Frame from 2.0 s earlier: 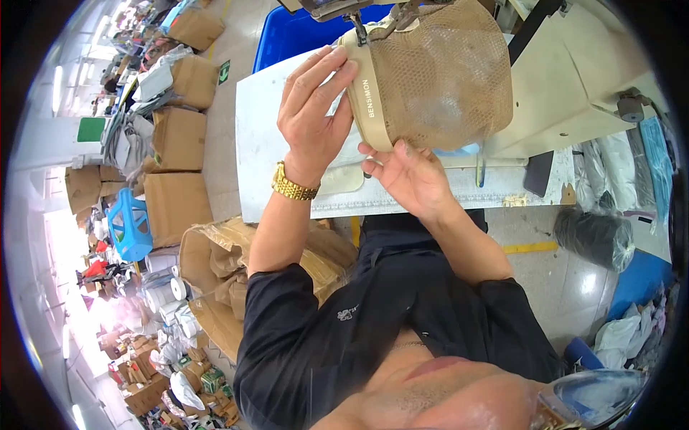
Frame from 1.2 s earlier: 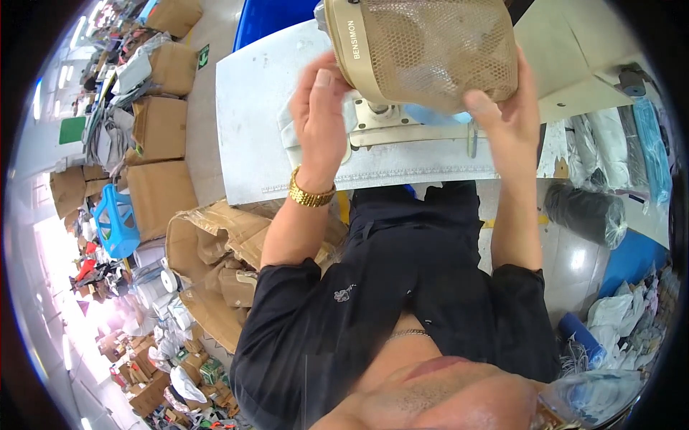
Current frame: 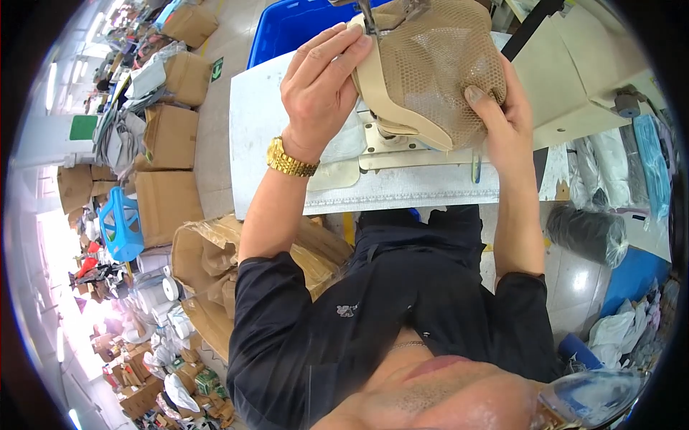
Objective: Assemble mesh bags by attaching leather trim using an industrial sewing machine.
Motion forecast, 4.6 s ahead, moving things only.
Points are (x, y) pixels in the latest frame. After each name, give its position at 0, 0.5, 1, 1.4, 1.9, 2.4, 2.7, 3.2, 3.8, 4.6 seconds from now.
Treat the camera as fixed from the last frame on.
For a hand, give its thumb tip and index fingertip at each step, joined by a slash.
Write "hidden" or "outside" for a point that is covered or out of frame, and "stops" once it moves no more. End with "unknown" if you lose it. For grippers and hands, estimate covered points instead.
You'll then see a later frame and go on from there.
tan mesh bag with cream leather trim: (427, 73) (427, 70) (425, 67) (425, 65) (416, 86) (408, 92) (403, 99) (387, 105) (366, 108) (365, 103)
left hand: (355, 53)/(369, 43) (356, 61)/(369, 49) (364, 70)/(374, 60) (360, 56)/(365, 44) (366, 65)/(372, 55) (376, 80)/(365, 63) (364, 66)/(358, 55) (355, 53)/(345, 43) (357, 74)/(341, 37) (361, 56)/(348, 19)
right hand: (470, 92)/(476, 46) (473, 75)/(470, 38) (466, 63)/(459, 31) (459, 56)/(463, 19) (420, 69)/(407, 36) (418, 65)/(400, 36) (411, 78)/(392, 34) (403, 80)/(388, 34) (382, 86)/(382, 42) (387, 63)/(387, 26)

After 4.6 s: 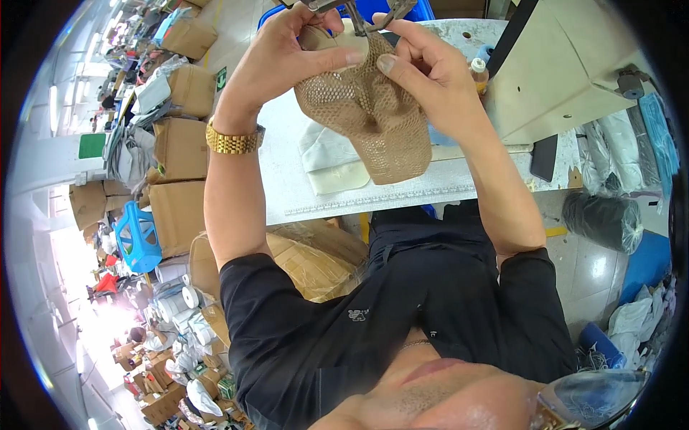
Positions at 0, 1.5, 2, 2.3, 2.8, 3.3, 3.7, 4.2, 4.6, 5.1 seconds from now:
tan mesh bag with cream leather trim: (366, 105) (369, 95) (368, 86) (365, 82) (369, 75) (366, 72) (368, 67) (371, 69) (371, 67) (376, 59)
left hand: (357, 58)/(340, 23) (351, 43)/(341, 40) (345, 49)/(340, 42) (347, 49)/(338, 41) (347, 46)/(338, 37) (346, 43)/(338, 35) (349, 41)/(336, 35) (350, 38)/(336, 38) (348, 34)/(335, 42) (349, 5)/(349, 7)
right hand: (384, 63)/(380, 26) (381, 90)/(382, 78) (379, 62)/(384, 48) (378, 53)/(385, 47) (380, 49)/(387, 42) (377, 46)/(386, 41) (383, 55)/(389, 40) (382, 51)/(383, 37) (387, 45)/(385, 32) (396, 45)/(392, 29)

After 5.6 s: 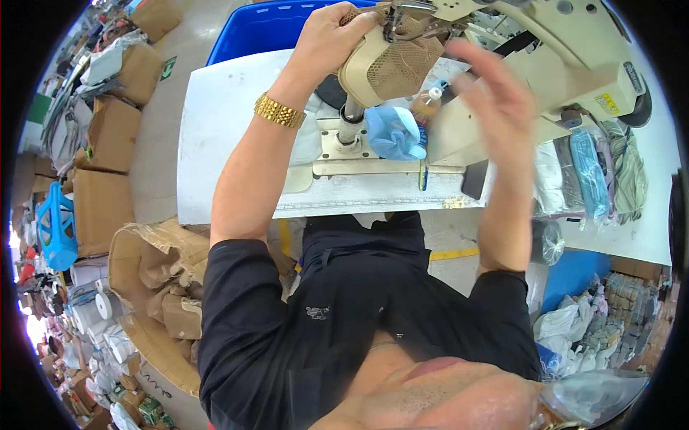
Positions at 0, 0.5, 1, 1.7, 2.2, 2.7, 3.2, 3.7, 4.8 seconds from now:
tan mesh bag with cream leather trim: (392, 59) (397, 58) (394, 55) (369, 51) (363, 62) (351, 72) (371, 100) (350, 103) (364, 108)
left hand: (375, 14)/(362, 28) (382, 9)/(368, 21) (378, 11)/(363, 19) (344, 11)/(333, 14) (381, 25)/(382, 14) (354, 25)/(340, 26) (343, 69)/(336, 77) (375, 44)/(363, 36) (372, 61)/(361, 42)
right hand: (461, 79)/(460, 48) (647, 110)/(642, 109) (650, 115)/(651, 110) (423, 40)/(409, 39) (418, 35)/(409, 32) (410, 35)/(399, 35) (405, 36)/(398, 34) (399, 41)/(392, 38) (386, 58)/(384, 30)

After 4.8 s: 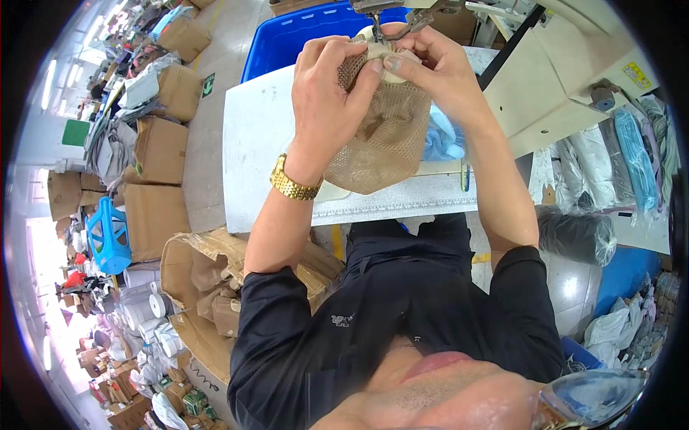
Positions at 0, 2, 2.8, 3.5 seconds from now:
left hand: (376, 67)/(361, 51) (364, 76)/(359, 69) (367, 78)/(361, 57) (382, 79)/(360, 48)
right hand: (391, 62)/(384, 32) (647, 123)/(647, 110) (402, 62)/(387, 50) (398, 43)/(383, 40)

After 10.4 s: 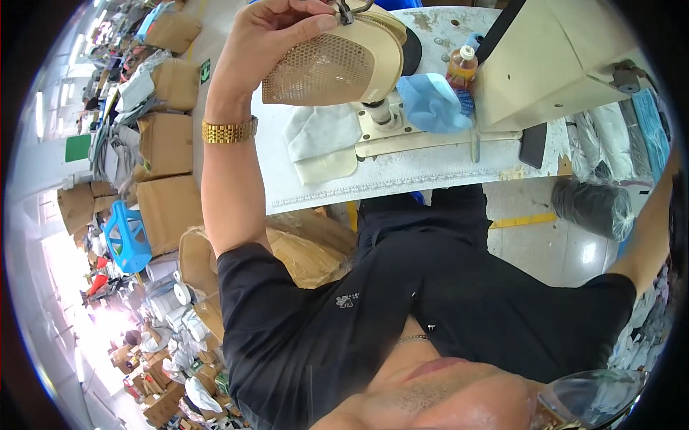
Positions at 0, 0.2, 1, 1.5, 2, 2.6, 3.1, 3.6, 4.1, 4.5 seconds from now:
tan mesh bag with cream leather trim: (336, 59) (326, 62) (342, 49) (341, 46) (339, 46) (331, 53) (328, 63) (306, 83) (311, 89) (299, 86)
left hand: (323, 20)/(320, 17) (317, 25)/(323, 17) (340, 45)/(324, 29) (344, 48)/(332, 23) (341, 38)/(331, 17) (331, 31)/(323, 21) (342, 33)/(321, 26) (336, 51)/(327, 32) (346, 63)/(339, 33) (344, 71)/(338, 33)

